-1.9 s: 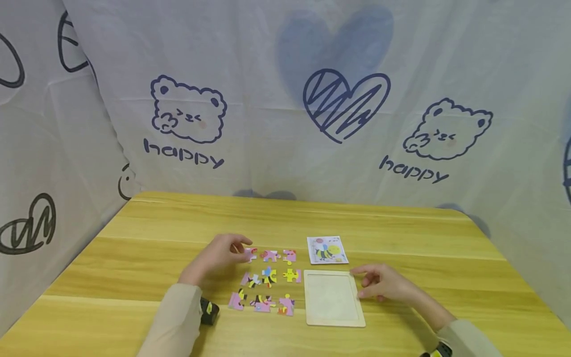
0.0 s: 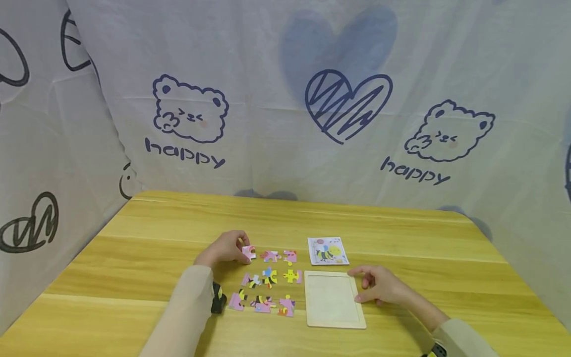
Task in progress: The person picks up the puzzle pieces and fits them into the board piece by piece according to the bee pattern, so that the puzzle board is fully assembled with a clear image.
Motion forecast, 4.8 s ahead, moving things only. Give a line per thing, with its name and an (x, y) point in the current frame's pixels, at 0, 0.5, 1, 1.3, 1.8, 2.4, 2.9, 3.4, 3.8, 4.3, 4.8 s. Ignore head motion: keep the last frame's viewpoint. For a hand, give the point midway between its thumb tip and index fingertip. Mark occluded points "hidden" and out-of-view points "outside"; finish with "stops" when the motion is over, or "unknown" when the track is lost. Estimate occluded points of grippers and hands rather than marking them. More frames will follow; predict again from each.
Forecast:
pink corner puzzle piece with red flower part: (249, 253) (251, 254) (263, 250) (275, 251) (290, 255) (308, 268) (314, 276) (314, 280) stops
left hand: (249, 250) (250, 244) (260, 241) (271, 242) (286, 244) (304, 257) (308, 263) (308, 267) (308, 269) (308, 275) (309, 276)

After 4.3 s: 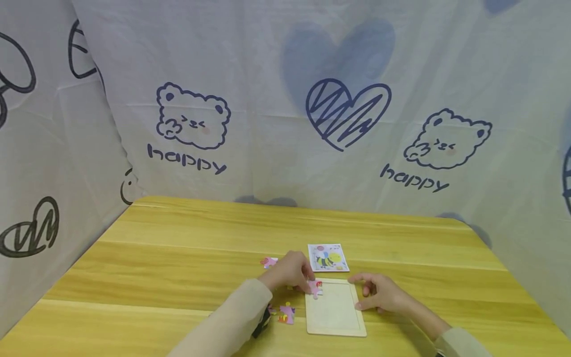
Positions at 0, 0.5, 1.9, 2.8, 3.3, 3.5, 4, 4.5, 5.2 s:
pink edge puzzle piece: (269, 263) (269, 263) (269, 263) (269, 263) (269, 263) (269, 263) (272, 262) (270, 259) (279, 255)
left hand: (308, 282) (309, 283) (301, 270) (275, 253) (271, 254) (269, 256) (267, 259) (266, 256) (273, 248)

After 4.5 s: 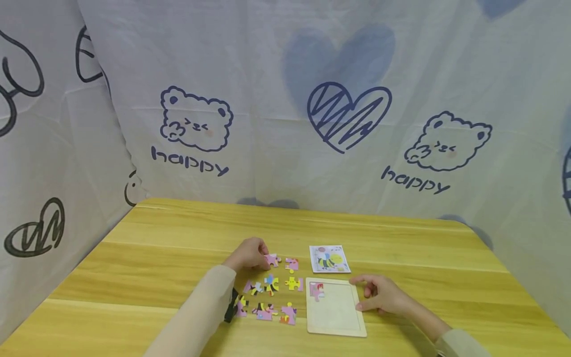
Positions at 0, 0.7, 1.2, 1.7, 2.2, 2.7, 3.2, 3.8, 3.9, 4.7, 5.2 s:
pink edge puzzle piece: (272, 260) (281, 256) (299, 260) (321, 271) (330, 282) (330, 287) stops
left hand: (267, 257) (275, 249) (293, 252) (313, 261) (321, 269) (321, 275) (319, 278) (320, 284) stops

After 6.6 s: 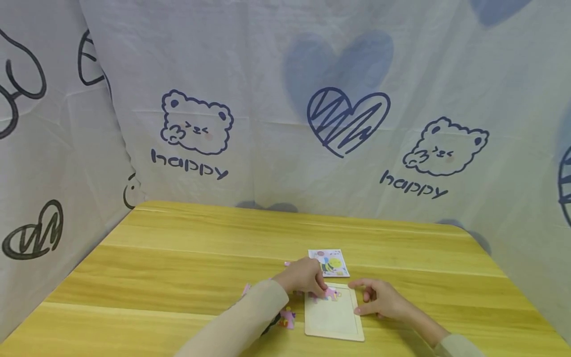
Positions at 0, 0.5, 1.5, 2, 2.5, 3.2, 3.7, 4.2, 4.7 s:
pink corner puzzle piece with yellow tab: (287, 264) (287, 264) (287, 264) (287, 264) (291, 269) (289, 266) (291, 265) (298, 264) (318, 266)
left hand: (320, 289) (317, 274) (289, 256) (287, 260) (287, 263) (285, 262) (286, 257) (295, 252) (312, 255)

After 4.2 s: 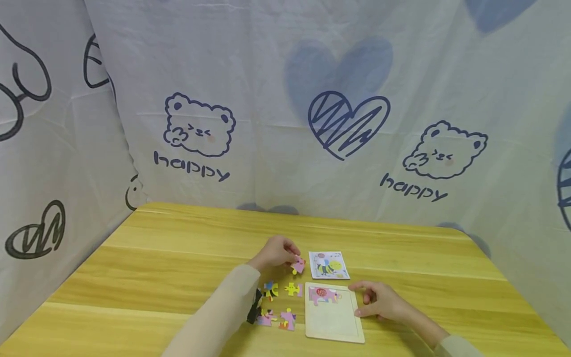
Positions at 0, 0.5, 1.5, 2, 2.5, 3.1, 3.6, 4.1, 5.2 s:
pink corner puzzle piece with yellow tab: (299, 265) (318, 267) (344, 288) (344, 294) stops
left hand: (296, 254) (313, 257) (336, 278) (335, 283) (335, 284) (335, 291) stops

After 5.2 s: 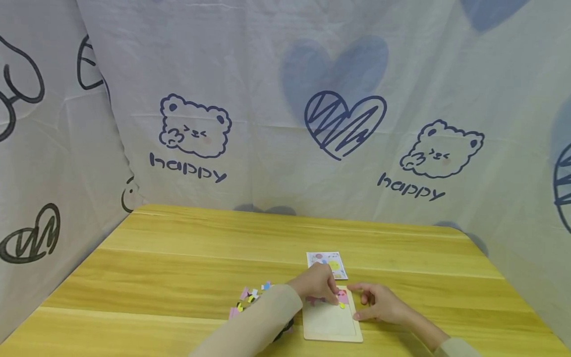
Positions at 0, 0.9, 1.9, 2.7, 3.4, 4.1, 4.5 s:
left hand: (332, 294) (324, 278) (291, 262) (259, 273) (248, 285) (246, 285) (247, 275)

